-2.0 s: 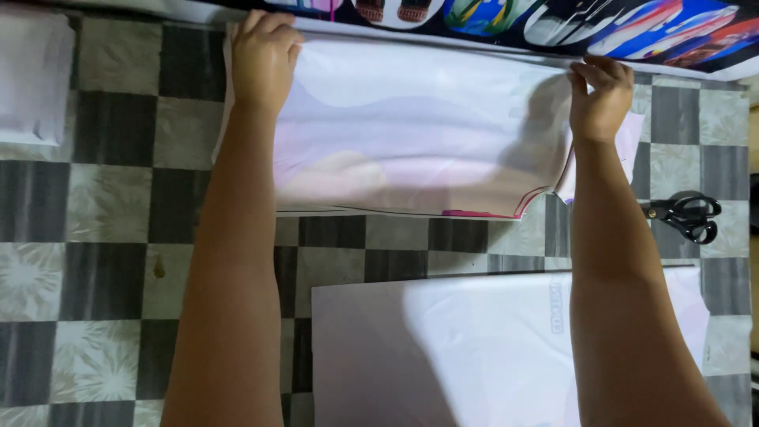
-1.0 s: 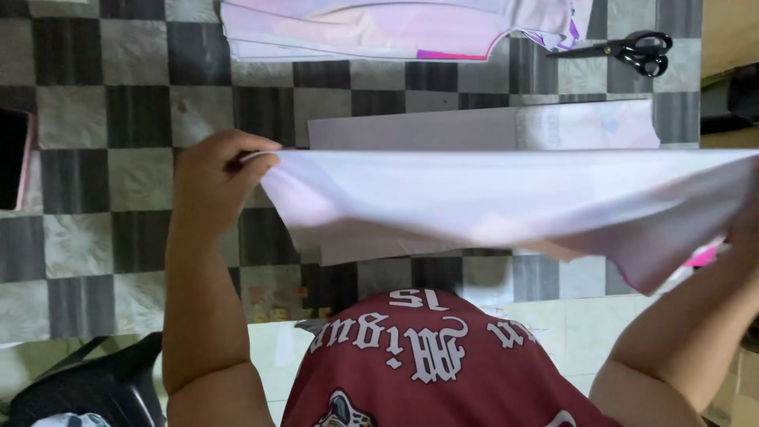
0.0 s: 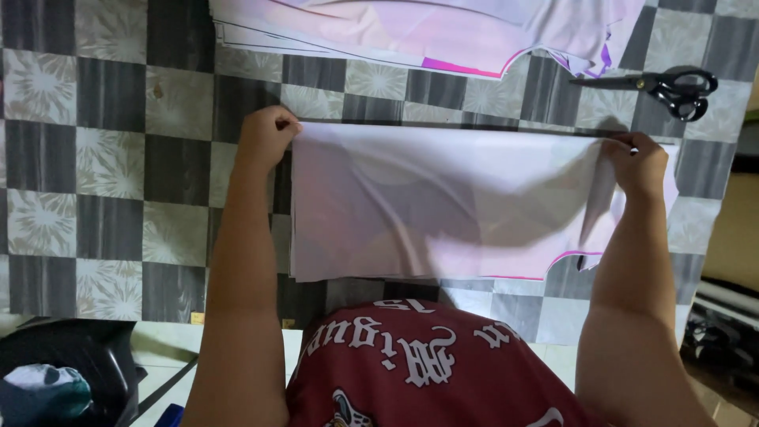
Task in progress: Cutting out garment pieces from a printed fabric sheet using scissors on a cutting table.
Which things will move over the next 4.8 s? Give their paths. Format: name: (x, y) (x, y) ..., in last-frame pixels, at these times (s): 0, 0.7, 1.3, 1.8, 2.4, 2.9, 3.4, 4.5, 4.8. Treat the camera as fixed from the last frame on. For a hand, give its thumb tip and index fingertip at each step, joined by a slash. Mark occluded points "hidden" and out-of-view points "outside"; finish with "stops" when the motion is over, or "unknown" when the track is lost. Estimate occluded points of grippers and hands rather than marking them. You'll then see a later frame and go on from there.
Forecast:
pale pink cut garment panels: (463, 202) (472, 203) (488, 212) (481, 211) (495, 211) (473, 219) (441, 254) (572, 238) (560, 231)
left hand: (300, 126)/(299, 127) (359, 218)/(349, 183) (361, 222)/(349, 185) (361, 226)/(348, 189) (328, 229)/(307, 204) (301, 255)/(274, 220) (279, 193)/(242, 166) (657, 182)/(657, 136) (516, 176)/(524, 147)
right hand: (609, 145)/(613, 140) (640, 212)/(649, 212) (695, 201)/(712, 189) (622, 159)/(627, 152) (475, 212)/(476, 207) (306, 279)/(308, 254) (313, 314)/(311, 307) (643, 284)/(672, 273) (612, 246)/(627, 230)

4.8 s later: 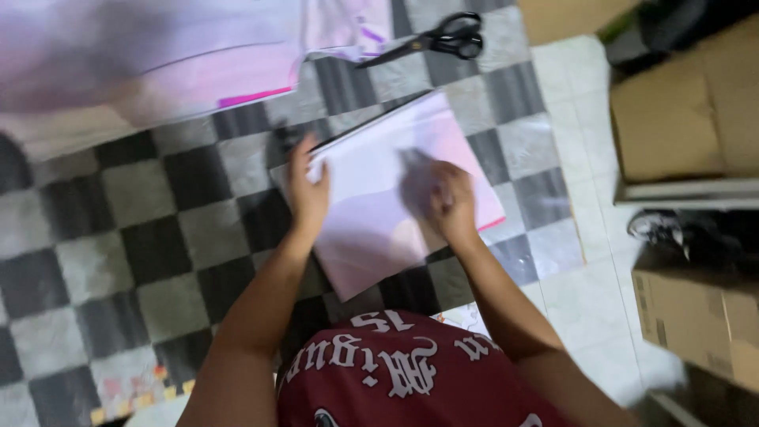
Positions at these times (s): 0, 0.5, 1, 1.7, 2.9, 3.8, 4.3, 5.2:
pale pink cut garment panels: (382, 196) (393, 192) (254, 236) outside (131, 219) outside outside outside
left hand: (326, 163)/(310, 136) (307, 216)/(265, 191) (148, 311)/(142, 295) outside (47, 263)/(19, 274) outside outside outside
right hand: (433, 190)/(435, 170) (277, 189)/(276, 189) (268, 220)/(267, 206) unknown

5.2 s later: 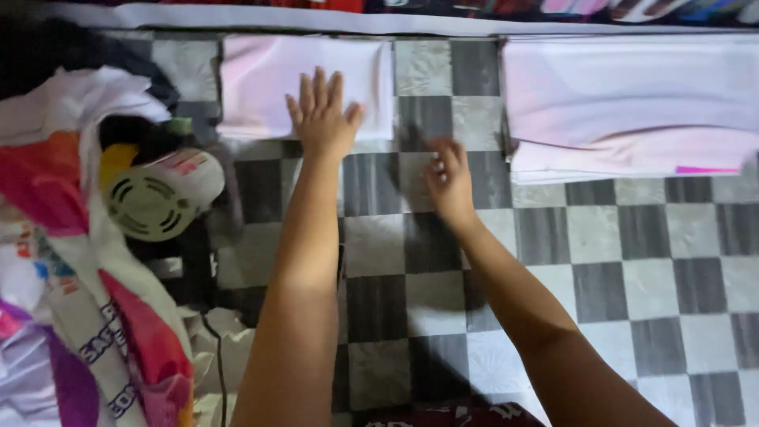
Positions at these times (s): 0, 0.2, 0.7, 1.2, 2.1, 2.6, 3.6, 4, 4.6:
white fabric sheet with colorful print: (89, 308) (89, 308) (89, 308) (89, 308) (116, 294) outside outside outside outside
left hand: (353, 97)/(332, 66) (365, 103)/(341, 65) (486, 297)/(513, 261) (369, 403)/(329, 393) outside unknown
right hand: (431, 163)/(431, 142) (499, 207)/(495, 197) (549, 143)/(552, 137) (474, 353)/(457, 335) (464, 376)/(447, 370) (401, 390)/(385, 392) outside unknown

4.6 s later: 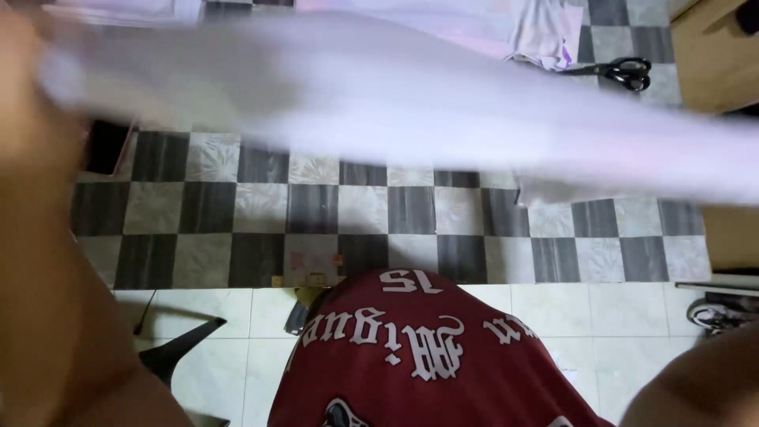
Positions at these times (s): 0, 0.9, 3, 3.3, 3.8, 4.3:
white fabric sheet with colorful print: (391, 101) (399, 170) (402, 149) (406, 162) (401, 168) (390, 169)
left hand: (76, 58)/(72, 31) (252, 190)/(245, 181) (123, 197)/(131, 172) (226, 239)/(237, 229) (208, 205)/(226, 200) (251, 53)/(257, 44)
right hand: (737, 268)/(727, 243) (587, 217)/(584, 212) unknown

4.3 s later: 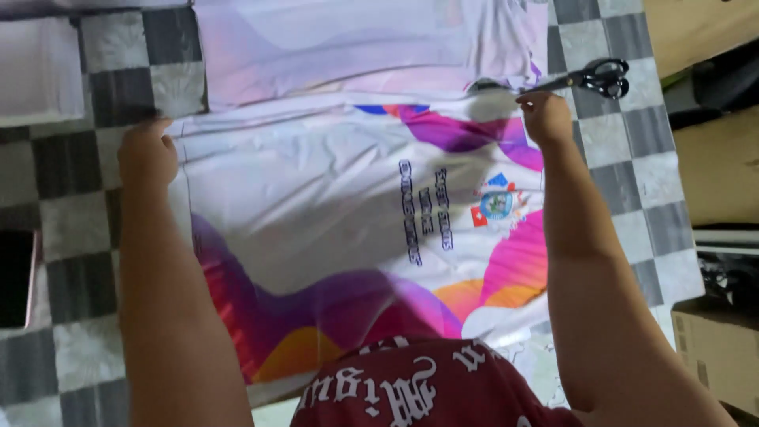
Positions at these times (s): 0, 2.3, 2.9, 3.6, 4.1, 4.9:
white fabric sheet with colorful print: (362, 231) hidden (367, 197) (372, 211) stops

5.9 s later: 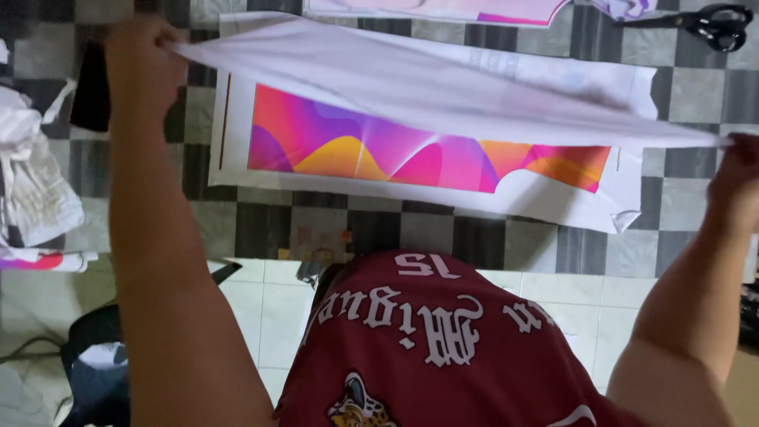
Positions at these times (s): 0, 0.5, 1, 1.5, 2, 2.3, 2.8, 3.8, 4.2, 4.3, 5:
white fabric sheet with colorful print: (433, 119) (429, 135) (427, 143) (427, 146) (431, 149) (427, 146) (427, 144) (427, 146) (433, 144) stops
left hand: (180, 48)/(181, 42) (215, 163)/(225, 153) (219, 180)/(227, 177) (212, 185)/(219, 180) (214, 193)/(222, 186) (218, 197)/(223, 189) (216, 200)/(226, 188) (289, 198)/(285, 190) (288, 194)/(288, 190) (287, 194)/(288, 191) (288, 196)/(288, 199)
right hand: (728, 154)/(722, 136) (655, 198)/(647, 185) (646, 202)/(642, 193) (655, 203)/(650, 193) (650, 218)/(642, 209) (636, 222)/(635, 215) (639, 228)/(637, 219) (627, 225)/(625, 223) (640, 232)/(634, 225) (643, 240)/(636, 223) (638, 234)/(635, 228)

